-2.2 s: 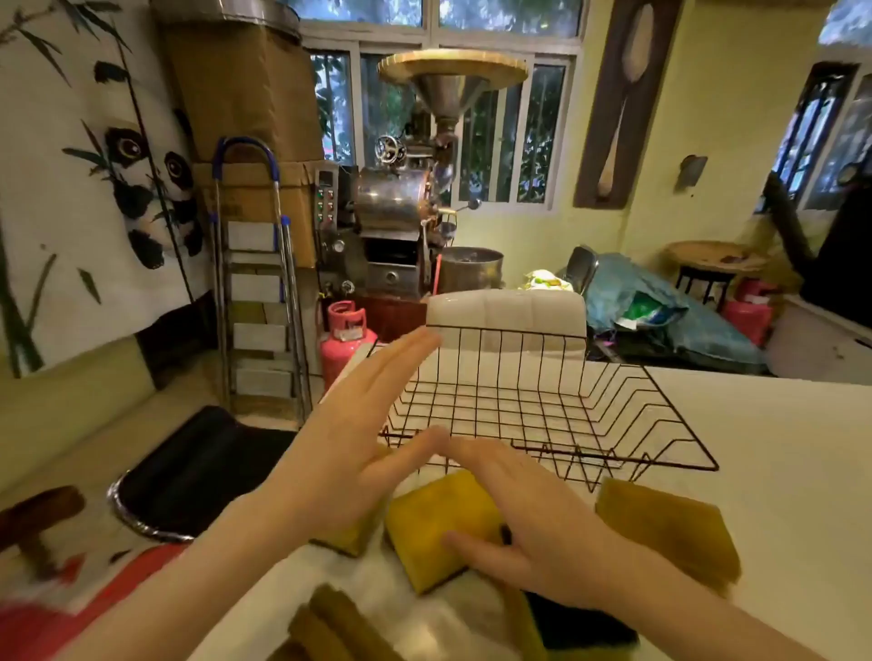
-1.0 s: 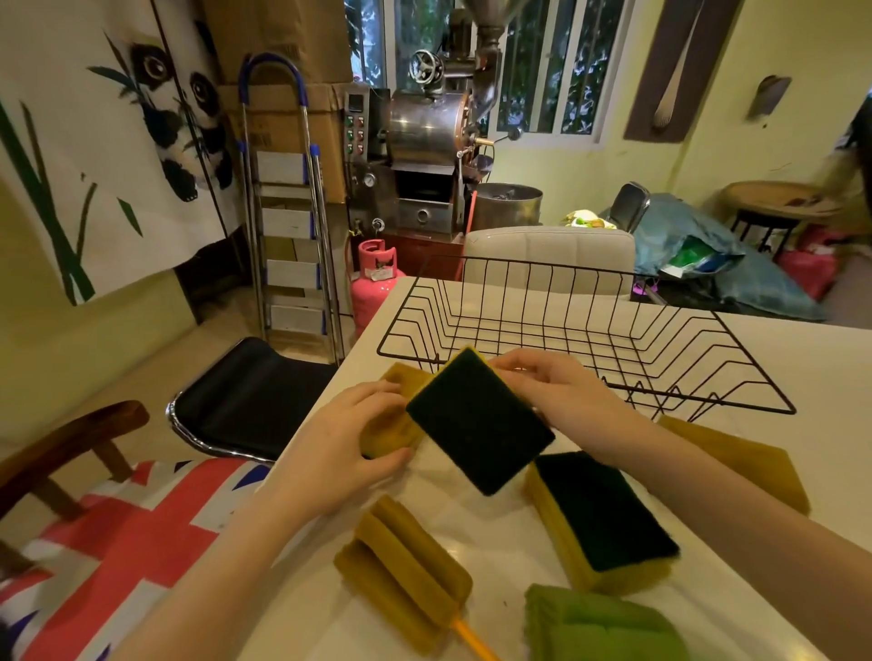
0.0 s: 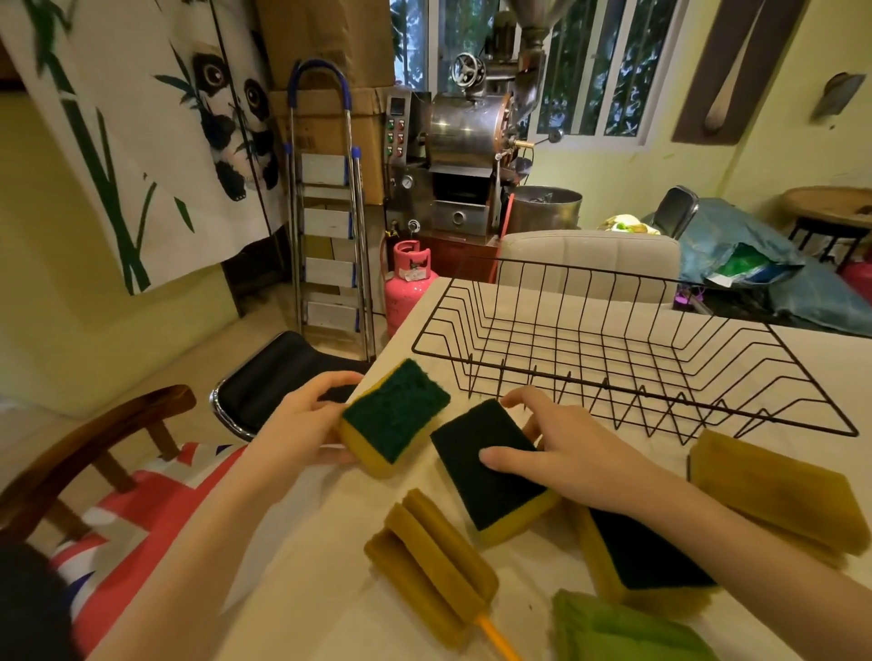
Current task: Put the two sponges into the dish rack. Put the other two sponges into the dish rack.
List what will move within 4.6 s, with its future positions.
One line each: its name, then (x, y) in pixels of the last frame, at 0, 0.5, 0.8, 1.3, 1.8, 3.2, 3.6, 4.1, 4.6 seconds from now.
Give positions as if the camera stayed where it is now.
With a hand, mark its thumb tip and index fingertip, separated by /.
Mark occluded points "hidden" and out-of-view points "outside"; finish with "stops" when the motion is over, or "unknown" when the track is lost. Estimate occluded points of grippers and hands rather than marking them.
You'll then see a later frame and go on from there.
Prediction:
yellow sponge with green scouring pad: (395, 417) (396, 443) (400, 443) (378, 391) (503, 300) (502, 328) (496, 317) stops
yellow sponge with dark green scouring pad: (493, 470) (491, 467) (490, 468) (512, 405) (598, 284) (557, 326) (575, 328) stops
yellow sponge with green scouring pad: (643, 556) (643, 556) (643, 556) (643, 556) (643, 556) (643, 556) (643, 556) (644, 548) (630, 521)
left hand: (354, 408)/(372, 380) (377, 412)/(400, 384) (392, 471)/(433, 418) (367, 425)/(413, 363) (497, 319)/(528, 277) (519, 338)/(523, 312) (664, 376)/(661, 331) (716, 622)/(680, 495) (695, 587)/(671, 499)
right hand: (473, 452)/(487, 393) (473, 455)/(476, 388) (508, 525)/(467, 449) (537, 448)/(503, 377) (601, 311)/(584, 262) (551, 345)/(542, 308) (628, 336)/(627, 319) (747, 536)/(741, 470) (779, 480)/(763, 463)

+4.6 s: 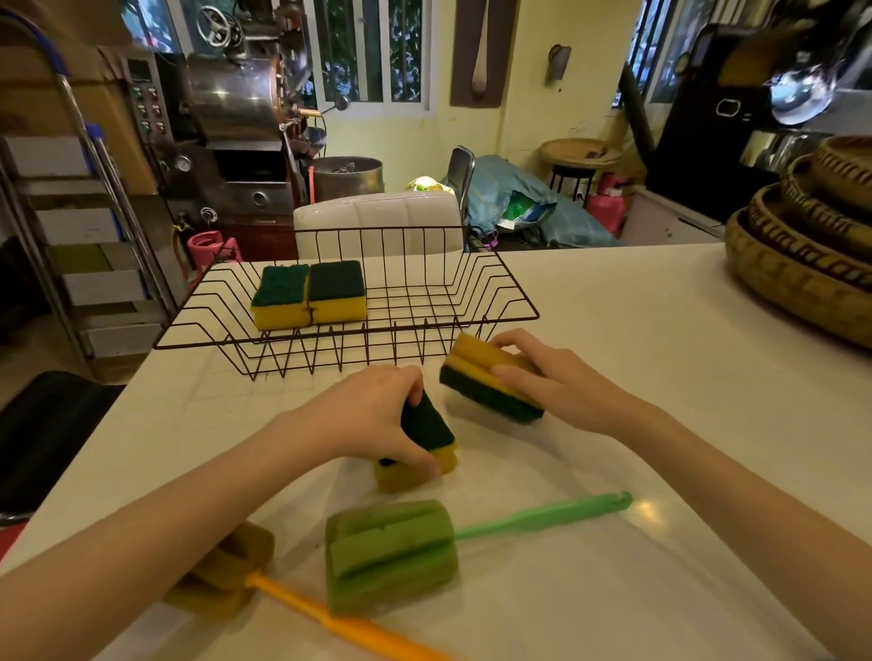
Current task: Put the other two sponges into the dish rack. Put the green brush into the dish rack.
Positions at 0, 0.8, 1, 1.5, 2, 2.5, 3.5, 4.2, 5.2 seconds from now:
yellow sponge with green scouring pad: (416, 439) (412, 441) (412, 436) (397, 330) (408, 258) (392, 293) (395, 289) (388, 283) (388, 283)
yellow sponge with green scouring pad: (493, 377) (490, 429) (490, 431) (493, 323) (462, 243) (445, 277) (438, 284) stops
green sponge brush: (436, 544) (436, 544) (436, 544) (436, 544) (436, 544) (436, 544) (436, 544) (436, 544) (418, 432)
left hand: (445, 469)/(425, 408) (439, 471)/(422, 411) (429, 477)/(420, 412) (404, 344)/(414, 305) (412, 272)/(417, 237) (398, 301)/(401, 272) (405, 298)/(402, 272) (422, 438)/(438, 330) (392, 483)/(416, 410)
right hand: (491, 367)/(482, 358) (518, 480)/(461, 406) (528, 465)/(464, 409) (510, 341)/(456, 293) (460, 263)/(442, 218) (443, 289)/(427, 253) (431, 299)/(421, 267) (440, 416)/(410, 327) (505, 450)/(508, 440)

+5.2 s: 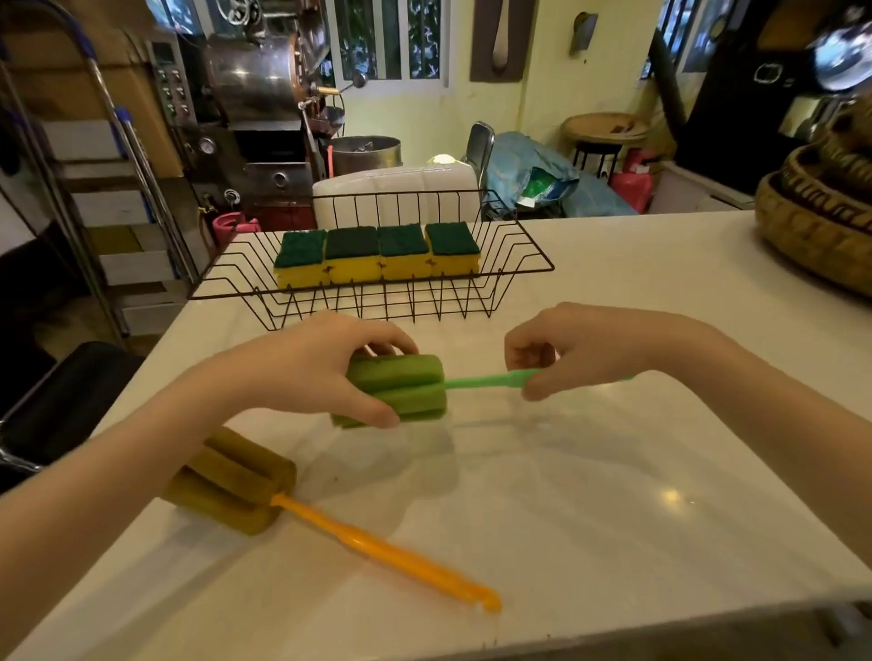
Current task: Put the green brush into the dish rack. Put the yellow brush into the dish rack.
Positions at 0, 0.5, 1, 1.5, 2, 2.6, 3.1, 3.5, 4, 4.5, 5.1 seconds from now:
green sponge brush: (433, 386) (365, 214) (340, 265) (331, 290) stops
yellow sponge brush with orange handle: (248, 488) (248, 488) (248, 488) (248, 488) (248, 488) (248, 488) (248, 488) (272, 476) (310, 370) (324, 211) (478, 121)
left hand: (407, 418)/(431, 353) (340, 240)/(355, 173) (322, 280)/(329, 250) (311, 298)/(319, 267) (320, 266)/(324, 254) (300, 316)/(330, 245) (258, 519)/(325, 395) (259, 537)/(305, 462) (314, 402)/(335, 338) (331, 210)/(293, 101) (381, 217)/(397, 206)
right hand: (517, 395)/(520, 384) (439, 229)/(443, 223) (408, 259)/(400, 258) (395, 280)/(388, 280) (383, 262)/(376, 264) (329, 319)/(312, 261) (332, 519)/(321, 474) (368, 551)/(347, 526) (404, 392)/(380, 379) (427, 222)/(406, 213) (384, 187)/(388, 181)

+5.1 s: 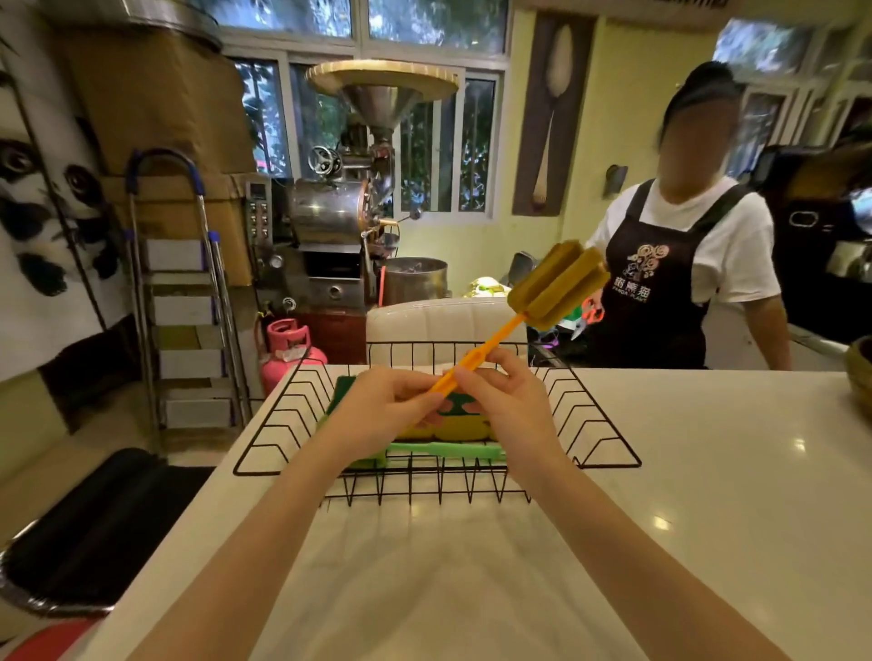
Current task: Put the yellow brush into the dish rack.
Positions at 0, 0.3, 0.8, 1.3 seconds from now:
yellow sponge brush with orange handle: (548, 293) (503, 387) (516, 445) (519, 466)
left hand: (448, 395)/(465, 383) (400, 413)/(411, 414) (409, 454)/(428, 449) (423, 460)/(436, 458)
right hand: (455, 366)/(458, 357) (481, 392)/(470, 361) (514, 449)/(507, 417) (520, 469)/(514, 442)

